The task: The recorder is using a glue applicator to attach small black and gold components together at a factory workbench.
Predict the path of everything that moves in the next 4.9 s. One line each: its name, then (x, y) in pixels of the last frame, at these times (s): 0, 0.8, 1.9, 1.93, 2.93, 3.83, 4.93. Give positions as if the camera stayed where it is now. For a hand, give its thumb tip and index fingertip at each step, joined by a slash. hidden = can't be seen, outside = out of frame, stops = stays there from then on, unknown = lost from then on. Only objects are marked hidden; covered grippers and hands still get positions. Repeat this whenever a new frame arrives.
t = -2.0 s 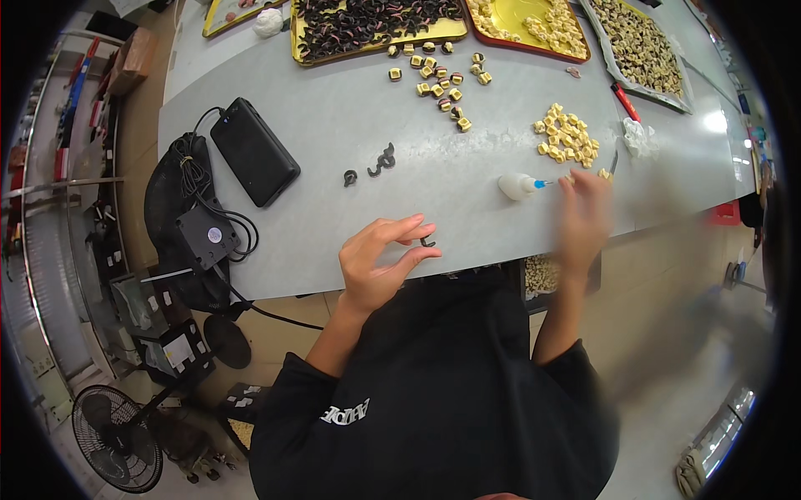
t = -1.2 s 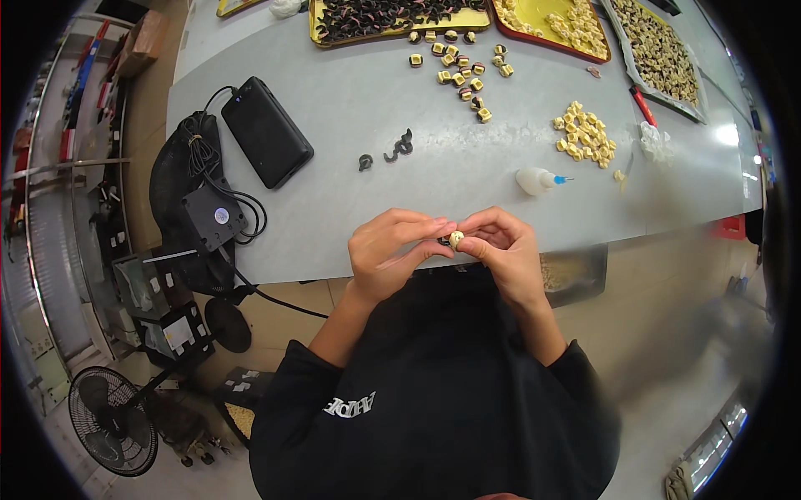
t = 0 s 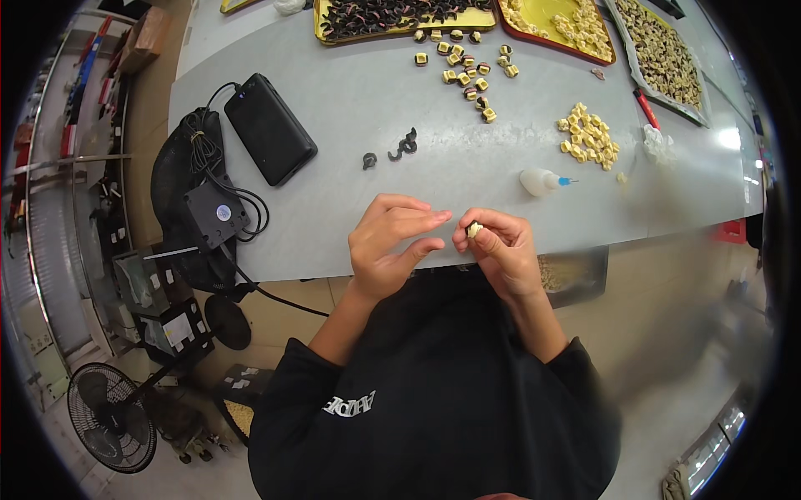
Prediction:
black C-shaped piece: (469, 230) (453, 247) (460, 114) (461, 108) (444, 90) stops
small gold bead: (476, 230) (459, 245) (460, 113) (461, 107) (444, 90) stops
black C-shaped piece: (369, 160) (369, 160) (369, 160) (369, 160) (411, 188) hidden (455, 221)
left hand: (448, 244)/(440, 216) (456, 254)/(459, 234) (385, 187)/(370, 155) (382, 184)/(368, 154) (408, 194)/(409, 176) (404, 186)/(405, 174) (457, 230)/(455, 213)
right hand: (476, 234)/(457, 219) (464, 247)/(467, 219) (475, 191)/(477, 178) (480, 195)/(481, 183) (545, 196)/(568, 177) (548, 189)/(562, 163) (565, 183)/(536, 168)

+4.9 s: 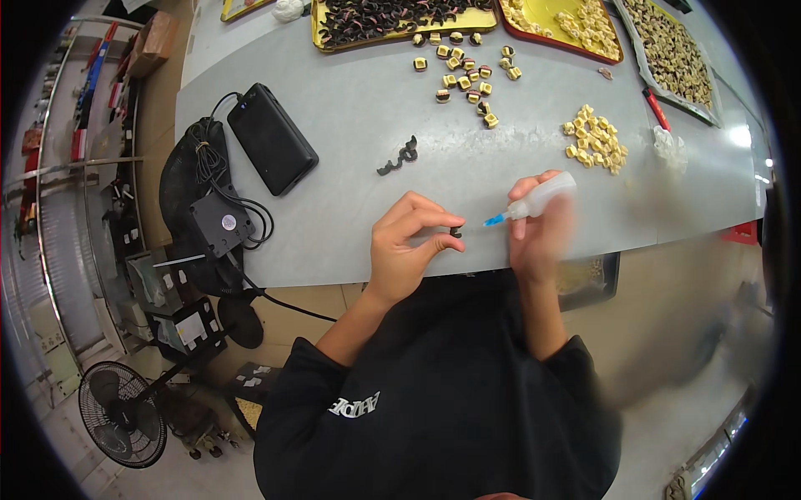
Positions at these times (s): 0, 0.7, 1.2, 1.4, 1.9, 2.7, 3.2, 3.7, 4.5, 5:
glue bottle with blue nozzle: (539, 197) (530, 206) (536, 206) (534, 205) (554, 195) (530, 178) stops
black C-shaped piece: (456, 231) (458, 237) (456, 234) (456, 234) (446, 225) (444, 224) (446, 229) (454, 250) (466, 233) (460, 256)
small gold bead: hidden hidden hidden hidden hidden hidden (594, 187) (470, 246) (473, 235) (465, 255)
left hand: (459, 239)/(456, 221) (462, 248)/(458, 227) (466, 249)/(455, 224) (466, 247)/(457, 224) (457, 238)/(447, 217) (455, 238)/(446, 216) (458, 243)/(448, 221) (463, 265)/(456, 237) (417, 229)/(422, 212) (458, 257)/(453, 236)
right hand: (570, 191)/(540, 175) (552, 206)/(527, 187) (557, 209)/(534, 186) (552, 207)/(531, 185) (567, 198)/(560, 178) (573, 169)/(586, 153) (588, 195)/(599, 183) (475, 250)/(484, 227) (477, 238)/(456, 221) (468, 257)/(465, 207)

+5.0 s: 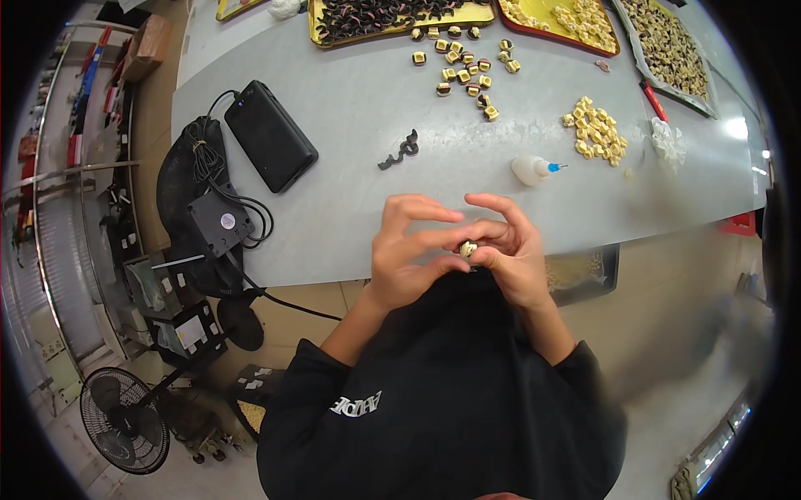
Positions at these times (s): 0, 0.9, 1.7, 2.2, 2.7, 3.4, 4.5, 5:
glue bottle with blue nozzle: (532, 170) (532, 170) (530, 184) (532, 198) (526, 202) (529, 203) (539, 184) (539, 184)
black C-shaped piece: (463, 250) (371, 43) (363, 54) stops
small gold bead: (468, 249) (371, 43) (363, 54) stops
black C-shaped piece: (384, 165) (388, 173) (428, 204) (459, 231) (464, 232) (464, 234) (454, 223) (455, 223)
left hand: (461, 250)/(457, 229) (391, 176)/(386, 163) (434, 210)/(418, 173) (464, 237)/(452, 184) (467, 239)/(461, 191) (467, 240)/(463, 192) (455, 231)/(448, 187) unknown
right hand: (472, 250)/(467, 200) (522, 234)/(534, 211) (533, 194)/(537, 169) (560, 190)/(533, 178) (545, 195)/(525, 182) (546, 199)/(530, 186) (552, 187)/(572, 164) (583, 151)/(587, 137)

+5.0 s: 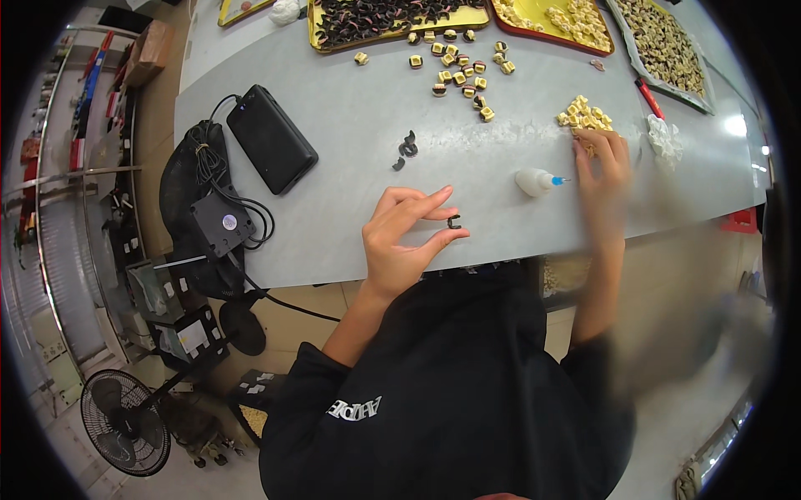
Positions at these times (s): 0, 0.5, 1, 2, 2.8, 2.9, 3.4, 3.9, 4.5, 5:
black C-shaped piece: (451, 222) (452, 222) (454, 222) (466, 246) (448, 247) (447, 249) (459, 253) (478, 237) (460, 222) (402, 62)
small gold bead: hidden hidden hidden (474, 246) (458, 247) (458, 248) (463, 251) (482, 241) (459, 225) (402, 62)
right hand: (579, 149)/(582, 135) (585, 145)/(595, 135) (607, 171)/(624, 161) (481, 250)/(478, 228) (459, 249)/(456, 225) (459, 249)/(457, 225) (463, 258)/(454, 226) (480, 245)/(473, 201) (460, 238)/(468, 199) (527, 238)/(545, 222)

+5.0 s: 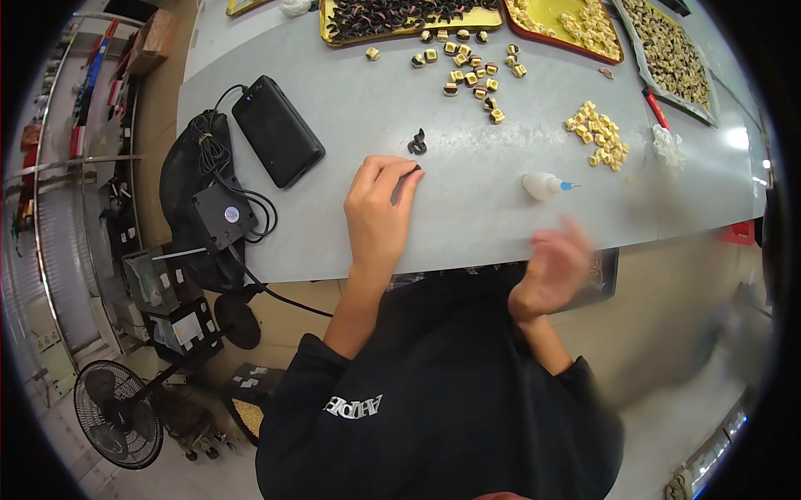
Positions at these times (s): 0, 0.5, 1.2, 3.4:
black C-shaped piece: (413, 169) (393, 191) (413, 213) (457, 211)
left hand: (412, 176)/(408, 160) (404, 198)/(388, 196) (435, 213)/(434, 192) (463, 217)/(466, 200)
right hand: (532, 241)/(550, 226) (530, 194)/(551, 170) (554, 195)/(561, 165) (569, 200)/(555, 179)

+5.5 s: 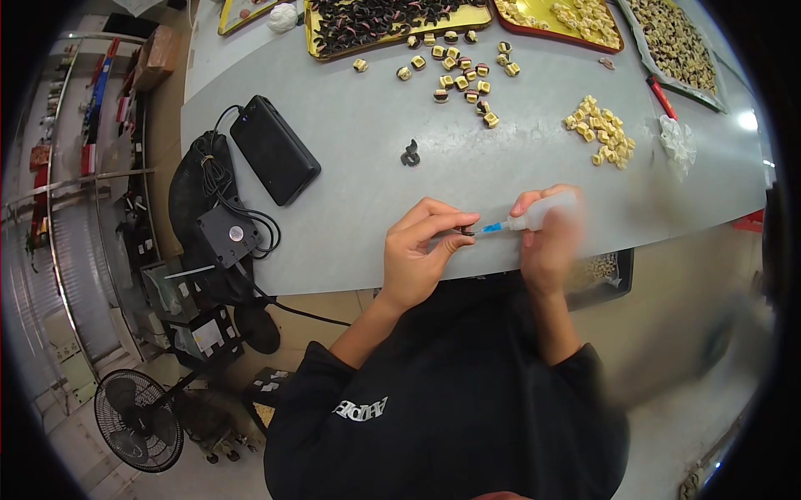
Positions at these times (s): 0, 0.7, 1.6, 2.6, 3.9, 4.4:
glue bottle with blue nozzle: (541, 212) (544, 213) (536, 188) stops
black C-shaped piece: hidden (466, 230) (447, 221) (458, 225) (474, 253) (484, 246)
right hand: (559, 208)/(544, 194) (557, 209)/(543, 200) (543, 203)/(568, 176) (627, 167)/(633, 158) (491, 253)/(491, 226) (494, 256)/(478, 228)

